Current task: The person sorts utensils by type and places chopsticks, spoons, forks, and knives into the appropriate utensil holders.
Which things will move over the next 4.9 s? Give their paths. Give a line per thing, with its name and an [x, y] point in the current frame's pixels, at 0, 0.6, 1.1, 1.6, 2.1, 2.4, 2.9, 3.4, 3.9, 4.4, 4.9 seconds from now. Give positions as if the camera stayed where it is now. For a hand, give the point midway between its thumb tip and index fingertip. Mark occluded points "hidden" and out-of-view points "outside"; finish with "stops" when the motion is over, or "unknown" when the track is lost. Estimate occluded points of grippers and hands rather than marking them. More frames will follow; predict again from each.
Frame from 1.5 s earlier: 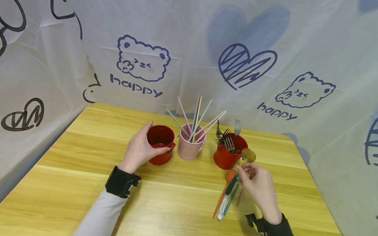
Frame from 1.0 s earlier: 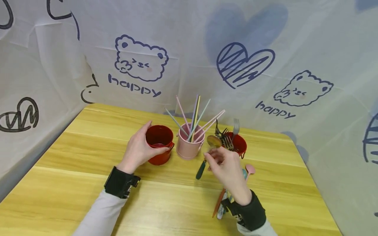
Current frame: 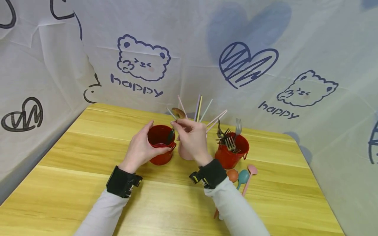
gold spoon with dark green handle: [174, 128] [165, 130] stops
pink plastic spoon: [247, 183] [247, 183] [247, 183] [247, 183] [247, 183] [247, 186] [248, 186] [252, 184] [254, 182] [259, 181] [260, 177]
right hand: [172, 123] [174, 134] [188, 148] [205, 170] [233, 178] [242, 182] [240, 181] [247, 180] [248, 180] [251, 177] [253, 171]

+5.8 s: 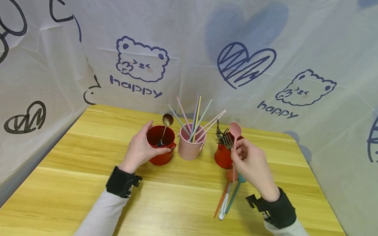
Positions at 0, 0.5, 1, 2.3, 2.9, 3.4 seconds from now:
pink plastic spoon: [234, 150] [200, 141] [181, 123] [162, 132] stops
right hand: [229, 149] [195, 140] [179, 121] [185, 149] [208, 163] [229, 168]

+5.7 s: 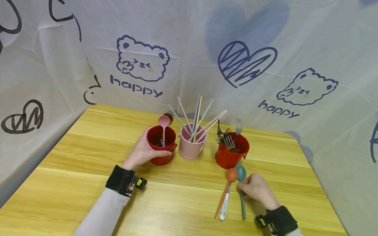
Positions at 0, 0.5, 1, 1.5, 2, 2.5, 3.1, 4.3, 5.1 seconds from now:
teal plastic spoon: [242, 191] [248, 186] [255, 174] [265, 166] [256, 152] [221, 140] [185, 132] [169, 133] [169, 133]
right hand: [238, 185] [242, 179] [249, 173] [257, 163] [247, 151] [215, 141] [183, 132] [178, 132] [190, 156]

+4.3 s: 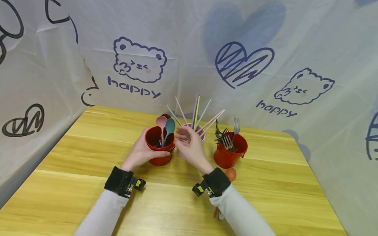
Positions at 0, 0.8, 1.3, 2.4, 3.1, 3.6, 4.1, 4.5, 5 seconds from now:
orange plastic spoon: [230, 175] [230, 175] [230, 175] [225, 192] [230, 192] [236, 187] [239, 184] [241, 180] [235, 174]
right hand: [176, 133] [188, 157] [201, 167] [224, 183] [230, 182] [233, 176] [236, 169] [236, 167] [231, 161]

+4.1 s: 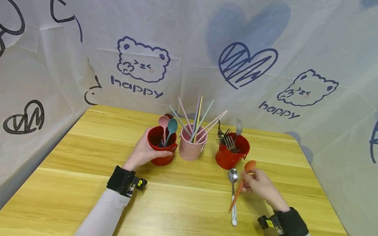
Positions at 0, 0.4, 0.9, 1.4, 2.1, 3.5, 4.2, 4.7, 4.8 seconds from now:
orange plastic spoon: [242, 185] [243, 181] [238, 175] [224, 159] [194, 133] [151, 137] stops
right hand: [238, 171] [239, 168] [233, 162] [221, 150] [192, 126] [176, 130] [189, 152] [205, 168] [209, 171]

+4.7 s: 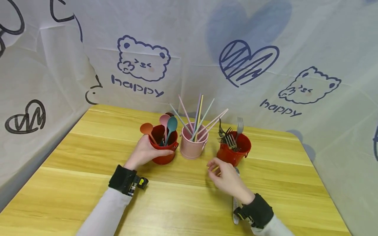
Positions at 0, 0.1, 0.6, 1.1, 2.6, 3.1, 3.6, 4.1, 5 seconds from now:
steel spoon with white handle: [235, 202] [235, 202] [235, 202] [235, 195] [239, 198] [240, 196] [245, 192] [249, 184] [240, 167]
right hand: [206, 167] [210, 169] [230, 177] [229, 177] [229, 184] [233, 181] [240, 177] [246, 171] [240, 156]

